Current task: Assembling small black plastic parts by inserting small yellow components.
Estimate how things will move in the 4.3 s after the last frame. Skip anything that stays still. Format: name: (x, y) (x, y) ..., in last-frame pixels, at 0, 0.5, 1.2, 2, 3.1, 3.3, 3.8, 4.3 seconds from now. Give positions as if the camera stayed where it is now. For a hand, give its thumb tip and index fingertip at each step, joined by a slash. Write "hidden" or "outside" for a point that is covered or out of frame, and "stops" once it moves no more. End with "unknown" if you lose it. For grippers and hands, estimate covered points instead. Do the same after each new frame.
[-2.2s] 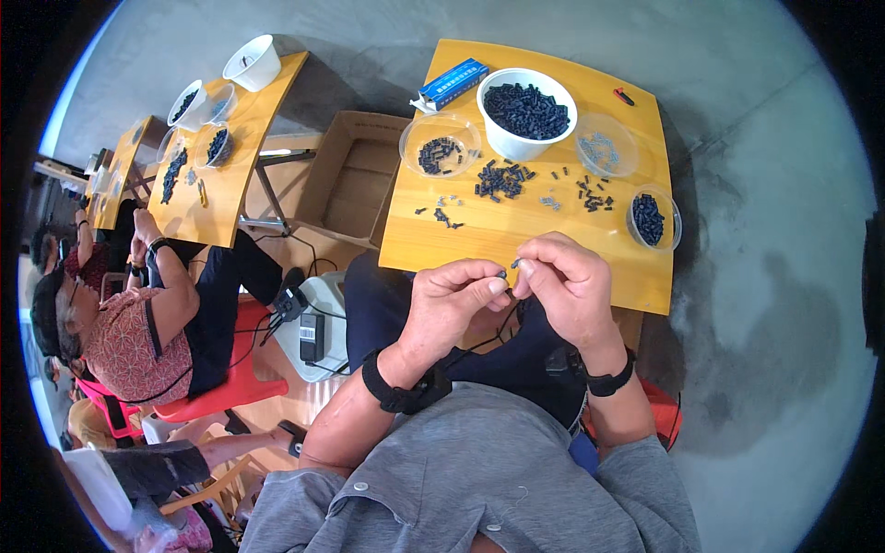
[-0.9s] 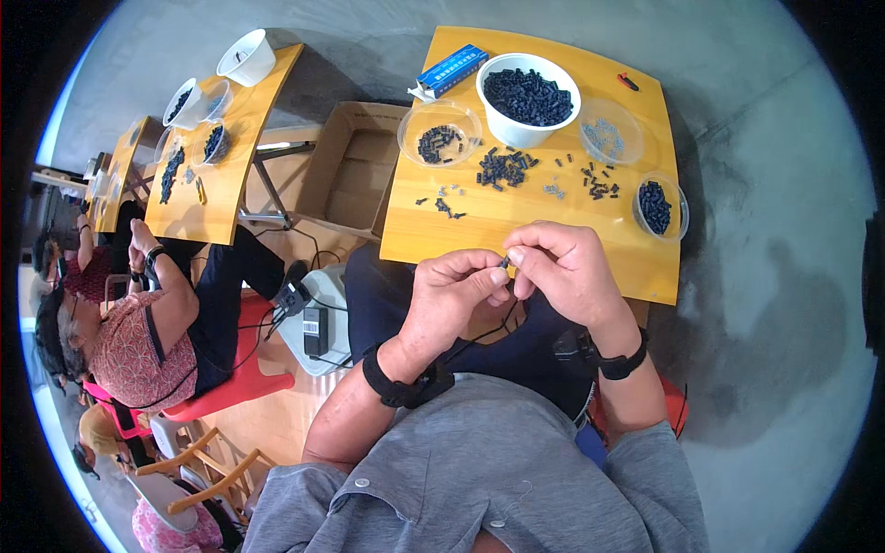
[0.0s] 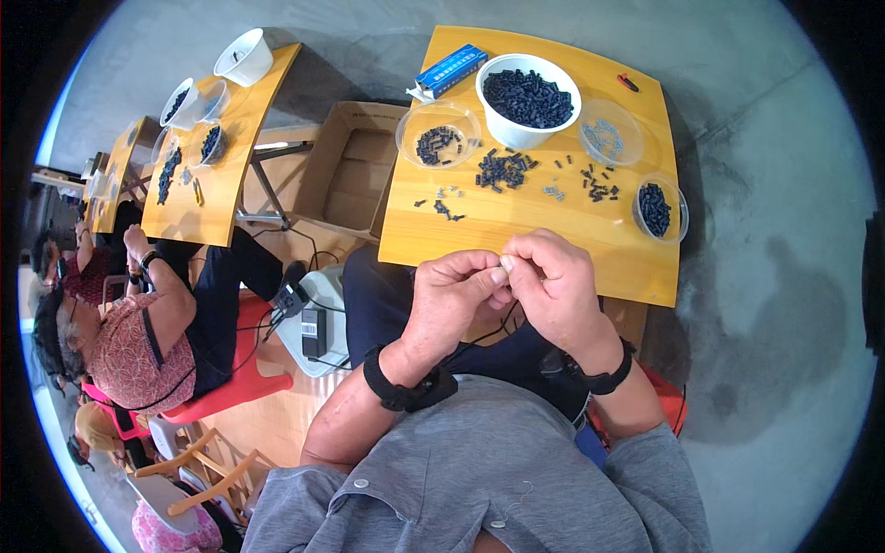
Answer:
small black plastic housing: hidden hidden hidden hidden hidden (499, 190) (501, 192) (498, 230)
left hand: (501, 270)/(509, 269) (506, 270)/(511, 270) (521, 292)/(525, 295) (504, 301)/(520, 289) (482, 262)/(481, 257) (482, 258)/(481, 251) (483, 252)/(482, 243) (496, 241)/(497, 227)
right hand: (511, 262)/(513, 260) (513, 264)/(512, 260) (535, 249)/(514, 295) (500, 274)/(503, 308) (550, 188)/(553, 187) (511, 194)/(512, 192) (504, 198)/(504, 196) (509, 233)/(502, 231)

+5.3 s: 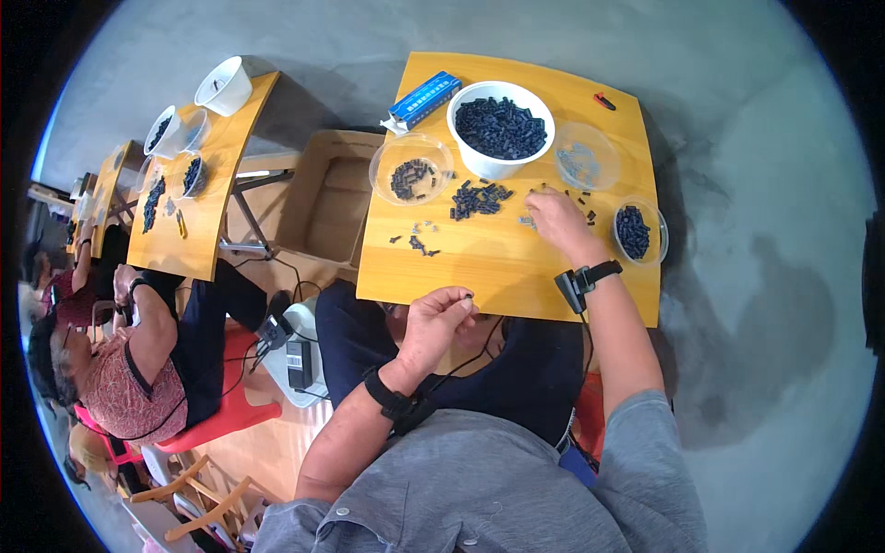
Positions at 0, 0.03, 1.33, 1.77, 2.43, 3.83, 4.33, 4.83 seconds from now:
left hand: (466, 300)/(471, 296) (466, 301)/(471, 298) (483, 308)/(489, 297) (483, 308)/(489, 301) (487, 308)/(494, 304) (487, 315)/(495, 314) (484, 315)/(491, 313) (477, 309)/(480, 309)
right hand: (537, 207)/(531, 204) (537, 207)/(531, 204) (499, 285)/(492, 286) (494, 292)/(487, 294) (499, 302)/(496, 295) (490, 323)/(494, 320) (487, 322)/(492, 316) (574, 230)/(576, 226)

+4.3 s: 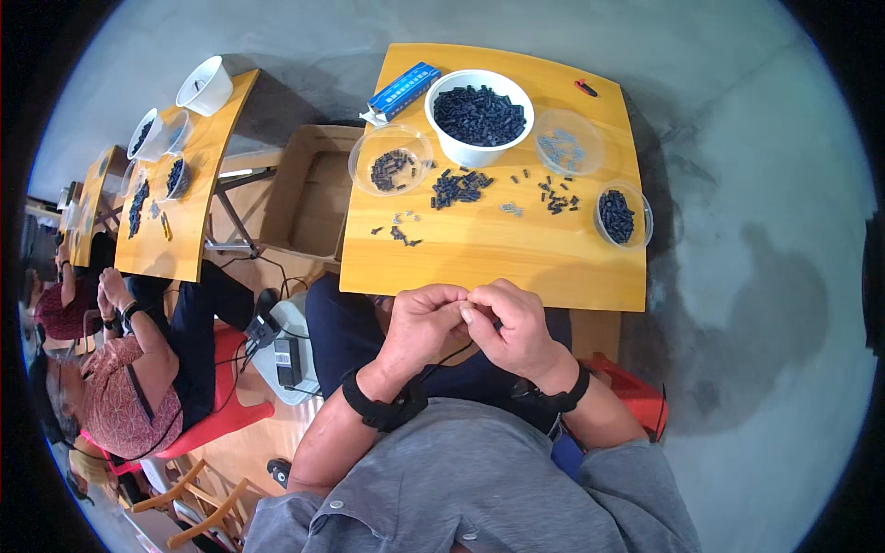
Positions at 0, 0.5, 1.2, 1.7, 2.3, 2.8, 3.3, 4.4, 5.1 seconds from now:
small black plastic housing: hidden (459, 293) (467, 294) (465, 293) (467, 285) (478, 293) (477, 297) stops
small black plastic insert: hidden hidden hidden hidden (560, 202) (492, 280) (485, 287) (482, 294) hidden
right hand: (470, 309)/(475, 303) (557, 216)/(559, 212) (551, 208)/(553, 208) (547, 210)/(553, 210) (562, 209)/(563, 204) (503, 282)/(498, 272) (495, 290)/(487, 282) (492, 292)/(487, 291) (485, 295)/(484, 292)

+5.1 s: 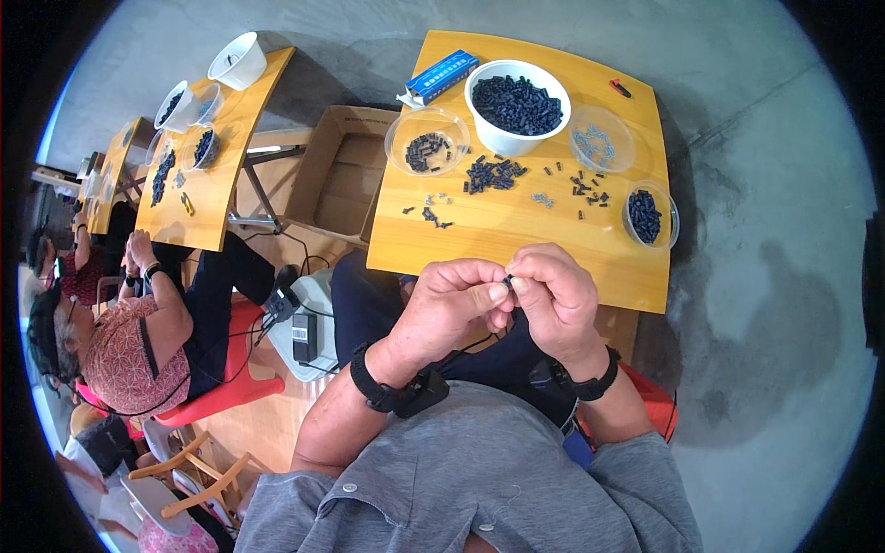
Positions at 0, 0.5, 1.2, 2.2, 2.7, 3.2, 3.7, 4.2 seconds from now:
left hand: (500, 286)/(513, 284) (508, 294)/(517, 292) (511, 294)/(514, 289) (510, 291)/(516, 281) (515, 287)/(523, 283) (514, 292)/(526, 283) stops
right hand: (518, 276)/(517, 274) (523, 282)/(520, 276) (547, 260)/(511, 302) (519, 274)/(514, 277) (548, 250)/(518, 294) (527, 262)/(516, 294) (520, 274)/(527, 286) (523, 271)/(527, 282)

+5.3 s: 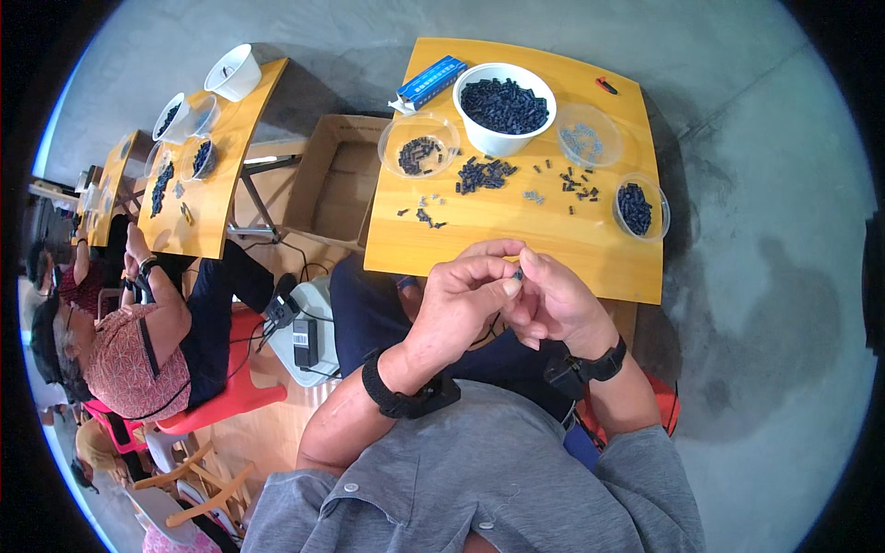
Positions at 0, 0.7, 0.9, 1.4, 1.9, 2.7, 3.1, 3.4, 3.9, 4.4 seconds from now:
small black plastic housing: (519, 275) (525, 290) (524, 293) hidden hidden hidden hidden hidden hidden hidden
small black plastic housing: hidden hidden hidden hidden hidden (487, 185) (487, 184) (492, 184) (496, 185) (484, 215)
left hand: (515, 285)/(523, 279) (519, 293)/(531, 295) (519, 297)/(535, 295) (504, 297)/(517, 284) (478, 278)/(480, 269) (467, 248)/(467, 249) (467, 247)/(466, 247) (467, 245)/(466, 245) (466, 245)/(464, 243) (469, 239)/(471, 232)
right hand: (532, 242)/(516, 300) (535, 257)/(531, 323) (525, 263)/(523, 323) (503, 266)/(504, 310) (634, 201)/(644, 210) (490, 189)/(489, 182) (490, 189)/(494, 186) (493, 189)/(498, 188) (496, 189)/(500, 187) (492, 218)/(489, 216)

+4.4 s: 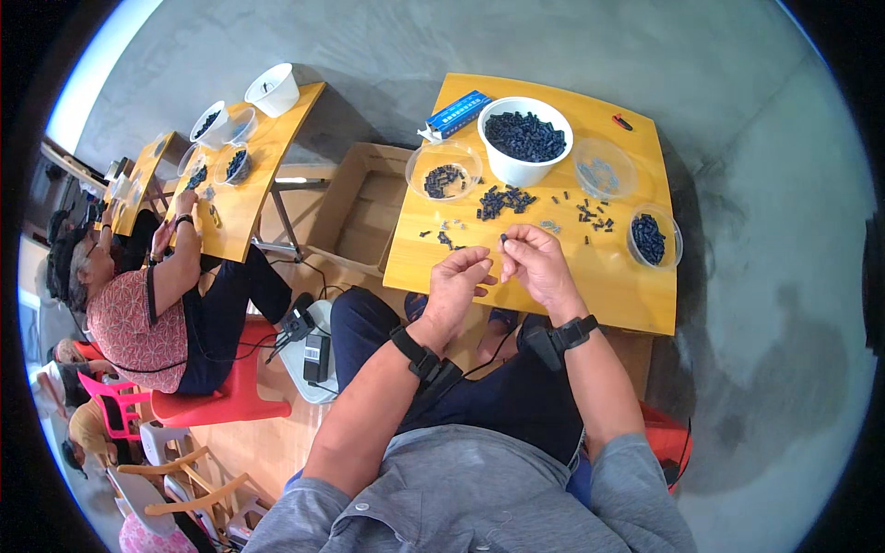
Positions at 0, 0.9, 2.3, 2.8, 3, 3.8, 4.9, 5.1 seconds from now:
small black plastic housing: (503, 238) (503, 279) (499, 304) (505, 291) (501, 287) (503, 268) (509, 279) (508, 276)
left hand: (487, 262)/(490, 256) (498, 282)/(501, 281) (497, 308)/(498, 305) (501, 295)/(504, 295) (497, 291)/(500, 291) (498, 273)/(505, 271) (508, 285)/(514, 282) (506, 285)/(512, 282)
right hand: (511, 241)/(508, 239) (508, 282)/(504, 279) (557, 237)/(564, 232) (564, 235)/(567, 240) (568, 235)/(571, 236) (522, 270)/(515, 273) stops

